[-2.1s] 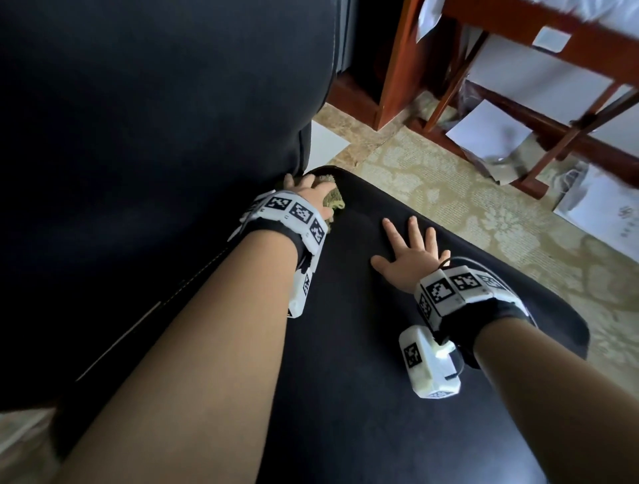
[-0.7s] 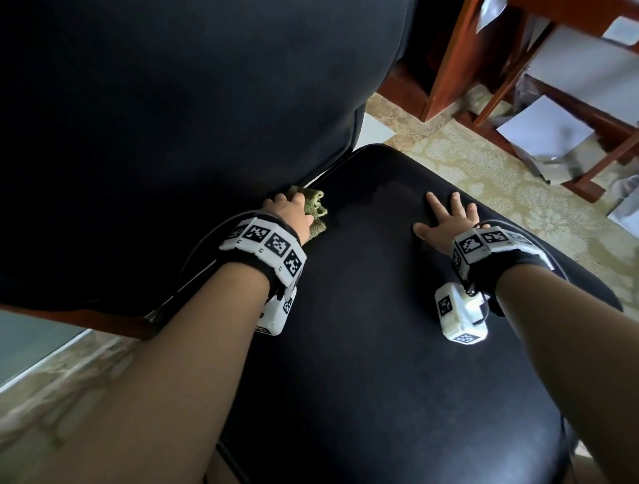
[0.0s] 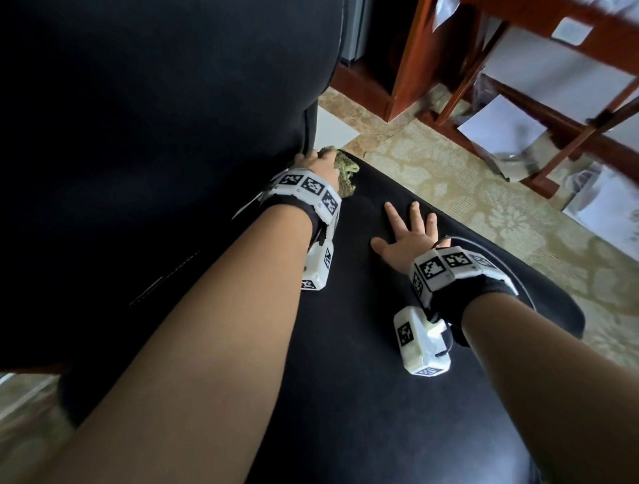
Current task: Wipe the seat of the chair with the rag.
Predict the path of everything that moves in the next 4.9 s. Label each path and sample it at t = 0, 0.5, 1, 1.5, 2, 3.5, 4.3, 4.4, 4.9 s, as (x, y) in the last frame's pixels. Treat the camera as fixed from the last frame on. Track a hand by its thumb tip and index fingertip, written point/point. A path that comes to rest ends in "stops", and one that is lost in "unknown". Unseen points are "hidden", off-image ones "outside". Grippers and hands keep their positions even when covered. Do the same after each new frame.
olive green rag: (340, 172) (291, 202) (273, 215) (230, 249) (228, 255) (285, 250) (363, 194) (360, 193) (312, 233)
black leather swivel chair: (379, 324) (379, 324) (379, 324) (379, 324) (368, 321) (425, 290) (430, 290) (425, 285) (420, 280)
left hand: (327, 171)/(330, 153) (281, 200)/(267, 190) (265, 214)/(248, 204) (218, 248)/(202, 233) (213, 257)/(204, 224) (278, 251)/(262, 230) (354, 202)/(345, 175) (351, 199)/(340, 177) (303, 243)/(295, 211)
right hand: (369, 239)/(386, 204) (368, 239)/(385, 203) (332, 257)/(342, 214) (321, 276)/(328, 228) (313, 283)/(325, 236) (382, 253)/(405, 213) stops

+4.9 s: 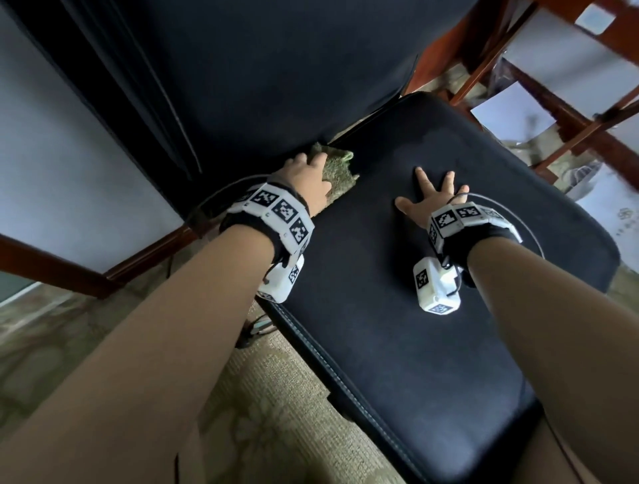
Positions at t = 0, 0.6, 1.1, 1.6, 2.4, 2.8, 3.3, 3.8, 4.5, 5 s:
olive green rag: (333, 172) (277, 211) (258, 222) (261, 204) (279, 178) (304, 148) (301, 127) (311, 176) (292, 127) (297, 168)
black leather swivel chair: (419, 237) (432, 249) (431, 246) (427, 250) (425, 224) (435, 209) (430, 213) (427, 215) (428, 215) (430, 208)
left hand: (325, 178)/(320, 151) (267, 220)/(255, 189) (254, 232)/(223, 205) (253, 211)/(228, 182) (275, 189)/(258, 158) (293, 152)/(283, 124) (290, 128)/(282, 106) (301, 194)/(305, 156) (291, 129)/(282, 103) (304, 183)/(293, 147)
right hand: (393, 201)/(418, 169) (354, 235)/(374, 195) (352, 242)/(370, 201) (349, 239)/(366, 202) (373, 210)/(374, 179) (370, 179)/(399, 146) (375, 192)/(403, 145) (373, 195)/(401, 147) (371, 197)/(399, 149) (376, 194)/(403, 146)

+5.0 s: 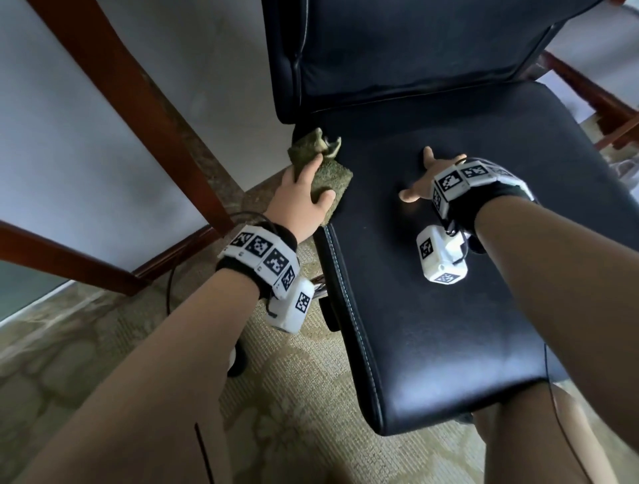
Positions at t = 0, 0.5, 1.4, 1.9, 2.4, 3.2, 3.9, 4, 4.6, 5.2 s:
olive green rag: (321, 171) (318, 160) (338, 234) (338, 230) (318, 205) (313, 203) (305, 267) (309, 252) (289, 264) (257, 254)
left hand: (329, 186)/(318, 149) (312, 172)/(307, 137) (346, 268)/(336, 209) (346, 250)/(327, 207) (322, 215)/(304, 175) (310, 213)/(301, 174) (307, 279)/(287, 237) (310, 261)/(290, 226) (296, 264)/(274, 244) (260, 251)/(248, 244)
right hand: (403, 195)/(432, 145) (402, 197)/(430, 146) (409, 203)/(424, 169) (402, 233)/(418, 189) (384, 208)/(413, 174) (381, 195)/(406, 167) (378, 248)/(389, 194) (379, 247)/(390, 193) (375, 245)/(386, 192) (360, 219)/(382, 171)

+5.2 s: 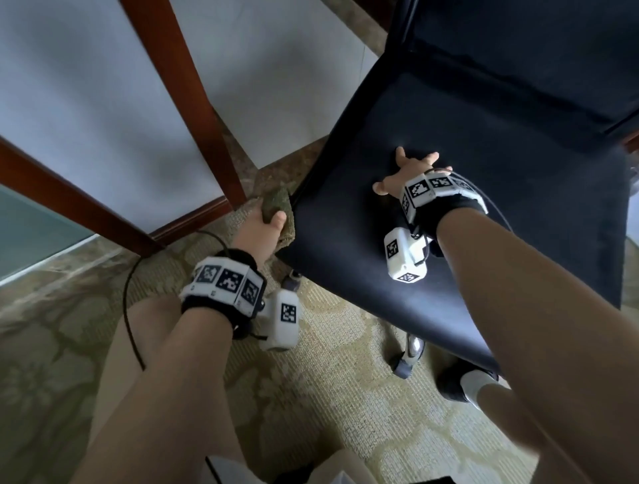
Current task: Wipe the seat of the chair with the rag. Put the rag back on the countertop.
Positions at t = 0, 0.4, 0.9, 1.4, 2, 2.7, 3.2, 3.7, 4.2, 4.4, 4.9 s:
olive green rag: (279, 214) (274, 202) (298, 185) (328, 179) (328, 126) (487, 43) outside hidden hidden hidden hidden
left hand: (282, 209)/(271, 204) (277, 200)/(264, 190) (305, 183)/(295, 157) (335, 175)/(323, 141) (337, 126)/(321, 94) (474, 55)/outside unknown
right hand: (374, 190)/(398, 148) (371, 181)/(400, 143) (375, 187)/(398, 150) (386, 206)/(398, 163) (403, 195)/(409, 147) outside/(505, 8) unknown

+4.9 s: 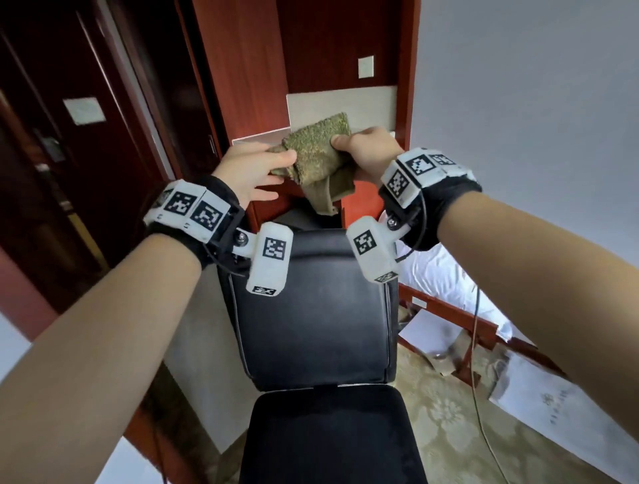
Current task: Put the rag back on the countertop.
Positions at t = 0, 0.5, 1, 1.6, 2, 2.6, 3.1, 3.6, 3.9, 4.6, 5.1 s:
olive green rag: (318, 161) (346, 142) (401, 115) (406, 114) (366, 114) (329, 105) (326, 103) (308, 116) (293, 125) (295, 139) (284, 121)
left hand: (298, 156)/(292, 153) (330, 125)/(321, 125) (391, 103)/(394, 97) (401, 99)/(396, 99) (359, 105)/(356, 103) (323, 98)/(316, 96) (319, 96)/(314, 100) (300, 107)/(299, 112) (286, 116)/(285, 122) (293, 138)/(291, 135) (280, 107)/(282, 109)
right hand: (323, 139)/(332, 153) (351, 123)/(354, 132) (399, 101)/(398, 105) (406, 101)/(416, 103) (367, 104)/(374, 105) (330, 96)/(335, 96) (325, 94)/(330, 95) (309, 108)/(311, 109) (295, 115)/(298, 117) (297, 137)/(293, 133) (288, 112)/(287, 112)

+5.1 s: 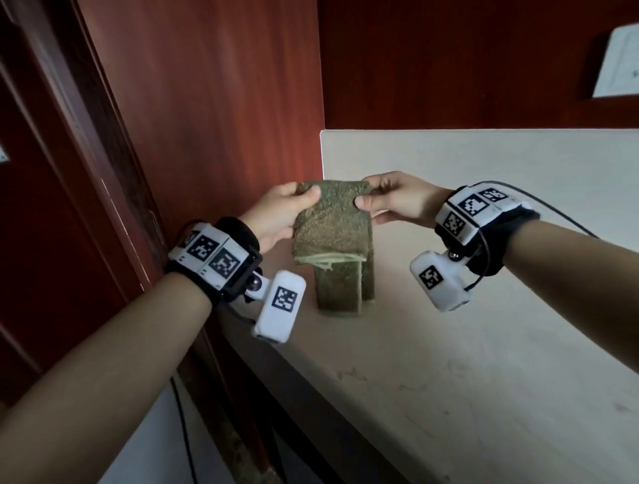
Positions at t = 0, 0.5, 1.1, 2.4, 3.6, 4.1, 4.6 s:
olive green rag: (334, 239) (316, 203) (330, 206) (341, 201) (354, 255) (353, 289) (357, 293)
left hand: (322, 190)/(328, 194) (277, 116)/(273, 143) (322, 212)/(318, 183) (318, 173)/(292, 157) (335, 238)/(339, 243) (341, 276)/(341, 277) (337, 294)/(325, 282)
right hand: (352, 207)/(350, 206) (315, 194)/(317, 192) (336, 180)/(352, 163) (336, 179)/(337, 181) (373, 233)/(366, 230) (380, 278)/(377, 282) (365, 278)/(381, 277)

